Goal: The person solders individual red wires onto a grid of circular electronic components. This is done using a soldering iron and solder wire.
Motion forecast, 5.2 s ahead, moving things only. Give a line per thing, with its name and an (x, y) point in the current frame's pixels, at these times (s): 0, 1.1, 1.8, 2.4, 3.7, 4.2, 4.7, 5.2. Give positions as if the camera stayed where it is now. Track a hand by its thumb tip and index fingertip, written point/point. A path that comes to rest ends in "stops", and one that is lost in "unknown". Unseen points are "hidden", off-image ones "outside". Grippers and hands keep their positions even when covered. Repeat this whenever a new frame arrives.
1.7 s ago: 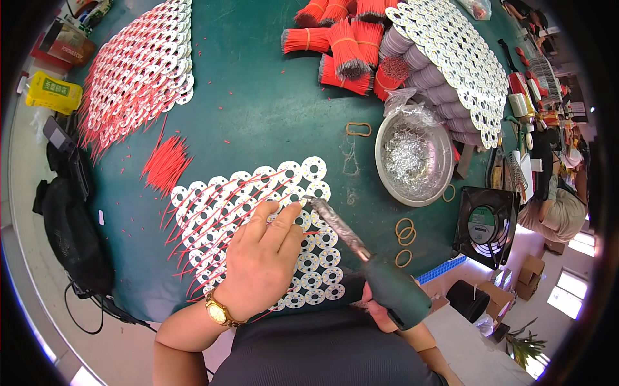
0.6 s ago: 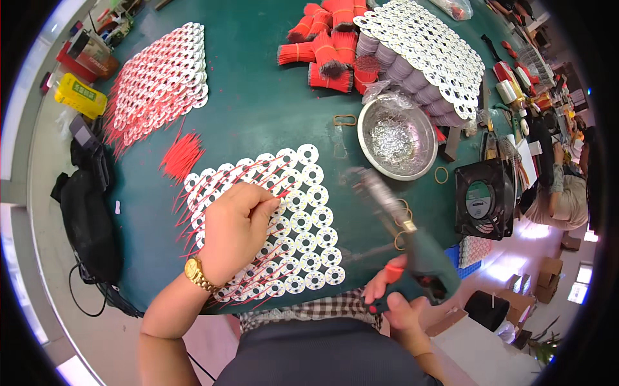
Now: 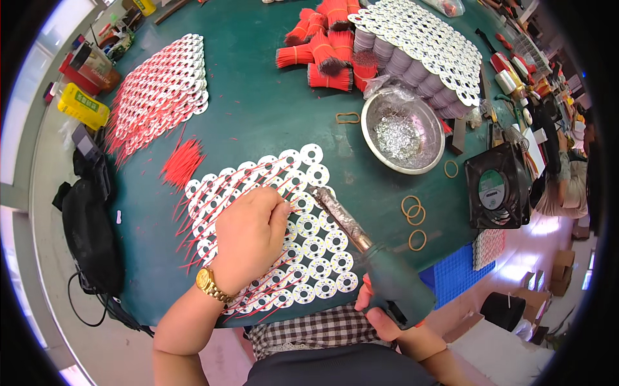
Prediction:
green soldering gun: (378, 261) (371, 254) (376, 254) (388, 276) (374, 264) (414, 287) (389, 265) (372, 262)
left hand: (282, 205)/(278, 208) (285, 207)/(277, 213) (286, 208)/(277, 214) (270, 201)/(260, 210) (295, 208)/(285, 215) (273, 207)/(265, 211) (296, 232)/(296, 226) (294, 235)/(296, 232)
right hand: (359, 321)/(363, 278) (368, 315)/(364, 292) (381, 330)/(364, 288) (366, 315)/(369, 291) (372, 322)/(372, 300) (378, 316)/(376, 302) (369, 313)/(374, 278) (367, 317)/(368, 289)

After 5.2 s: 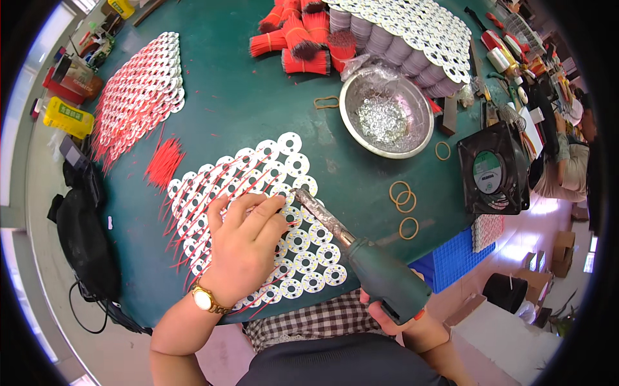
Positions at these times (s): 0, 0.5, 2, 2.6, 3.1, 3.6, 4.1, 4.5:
green soldering gun: (362, 253) (356, 255) (471, 224) (437, 229) (378, 272) (368, 276) (371, 278) (387, 278)
left hand: (278, 229)/(280, 225) (277, 227)/(280, 225) (278, 224)/(282, 222) (267, 219)/(264, 219) (275, 220)/(267, 225) (277, 221)/(268, 225) (276, 219)/(269, 224) (263, 215)/(257, 217)
right hand: (359, 310)/(358, 281) (356, 314)/(359, 288) (427, 300)/(439, 238) (409, 274)/(416, 248) (361, 308)/(363, 280) (361, 306)/(357, 290) (362, 304)/(359, 292) (366, 310)/(366, 287)

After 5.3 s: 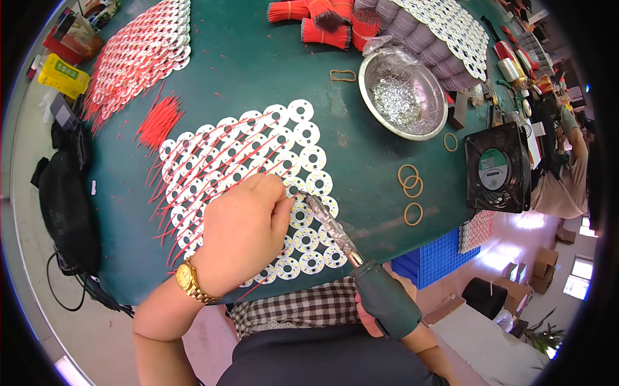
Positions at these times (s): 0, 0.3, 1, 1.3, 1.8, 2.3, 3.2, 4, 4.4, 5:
green soldering gun: (366, 273) (369, 273) (379, 275) (382, 279) (368, 281) (368, 285) (370, 284) (387, 274) (396, 259) (373, 261)
left hand: (287, 201)/(275, 205) (289, 200)/(277, 205) (246, 193)/(239, 192) (284, 212)/(276, 214) (285, 216)/(277, 219) (285, 216)/(277, 220) (285, 216)/(276, 220) (280, 219)/(272, 221) (165, 126)/(160, 128) (145, 119)/(144, 125)
right hand: (351, 312)/(357, 286) (353, 306)/(359, 283) (359, 305)/(363, 282) (366, 304)/(364, 294) (352, 312)/(354, 288) (354, 318)/(357, 292) (353, 318)/(358, 293) (359, 307)/(363, 293) (373, 284)/(376, 268) (364, 266)/(361, 262)

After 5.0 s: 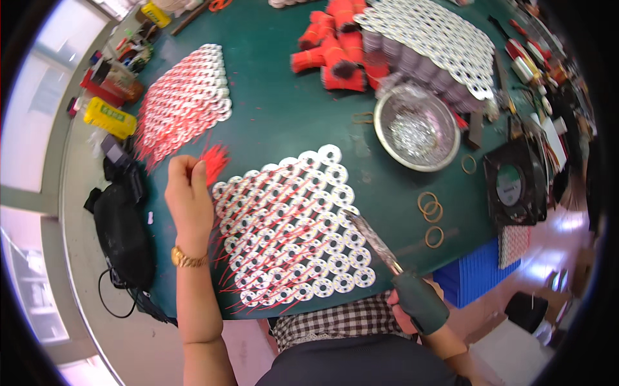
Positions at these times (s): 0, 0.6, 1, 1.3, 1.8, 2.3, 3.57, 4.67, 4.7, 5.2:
green soldering gun: (404, 281) (414, 297) (401, 306) (395, 307) (411, 305) (404, 314) (420, 305) (407, 315) (406, 315) (403, 319)
left hand: (200, 163)/(199, 167) (329, 252)/(321, 253) (326, 248)/(321, 251) (329, 248)/(322, 251) (326, 247)/(321, 250) (324, 268)/(316, 269) (312, 261)/(305, 264) (333, 269)/(332, 273) stops
right hand: (397, 286)/(394, 282) (388, 327)/(393, 298) (388, 338)/(389, 314) (393, 330)/(391, 314) (389, 336)/(392, 312) (390, 343)/(394, 316) (399, 339)/(399, 311) (394, 342)/(400, 318) (394, 342)/(401, 318) (400, 335)/(402, 324)

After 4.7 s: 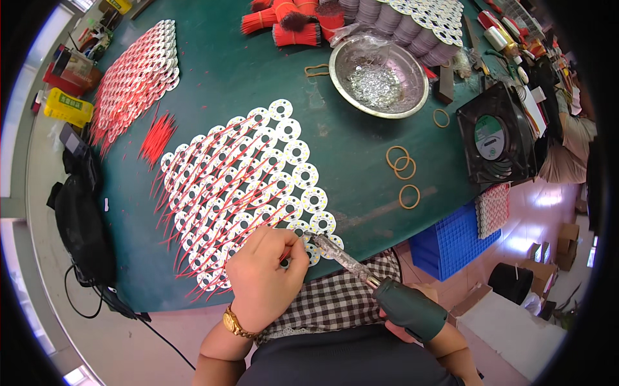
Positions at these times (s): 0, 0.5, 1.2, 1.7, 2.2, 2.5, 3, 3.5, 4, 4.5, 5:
green soldering gun: (386, 290) (382, 296) (398, 290) (398, 301) (389, 302) (381, 304) (378, 304) (380, 302) (398, 304) (393, 288) (394, 284)
red wire: (292, 241) (297, 238) (278, 236) stops
red wire: hidden hidden hidden (294, 257) (279, 259) (276, 263) (277, 261) (278, 262) (276, 262) (262, 278) (262, 278)
left hand: (293, 242)/(292, 246) (294, 240)/(290, 244) (270, 265)/(286, 249) (289, 266)/(289, 263) (274, 266)/(272, 265) (271, 268)/(269, 268) (271, 267)/(272, 267) (274, 266)/(273, 268) (271, 267)/(272, 266) (184, 190)/(183, 194) (162, 138)/(158, 135)
right hand: (376, 322)/(380, 295) (381, 314)/(383, 301) (378, 319)/(381, 303) (383, 325)/(383, 306) (374, 329)/(376, 308) (370, 332)/(372, 312) (373, 329)/(373, 306) (374, 329)/(375, 308) (378, 328)/(377, 311) (377, 322)/(374, 307) (380, 312)/(374, 290)

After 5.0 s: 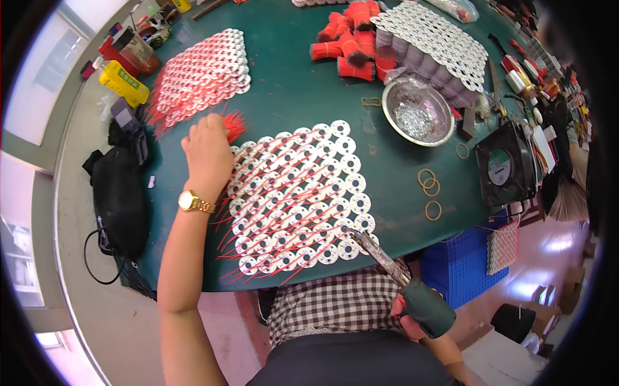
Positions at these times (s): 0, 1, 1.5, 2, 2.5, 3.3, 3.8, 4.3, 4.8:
green soldering gun: (412, 290) (417, 305) (405, 310) (402, 313) (419, 310) (413, 310) (412, 310) (428, 312) (431, 315)
red wire: (303, 266) (318, 262) (320, 263) (320, 263) (321, 263) hidden hidden hidden hidden
left hand: (223, 134)/(220, 130) (313, 267)/(310, 272) (314, 266)/(313, 271) (313, 266)/(313, 271) (314, 265)/(314, 270) (329, 258)/(327, 263) (328, 258)/(326, 263) (327, 260)/(326, 263) (334, 267)/(339, 265)
right hand: (397, 316)/(394, 295) (401, 338)/(399, 315) (395, 336)/(397, 317) (395, 327)/(400, 311) (400, 331)/(401, 316) (398, 338)/(399, 319) (396, 336)/(402, 317) (402, 338)/(406, 318) (402, 342)/(403, 322)

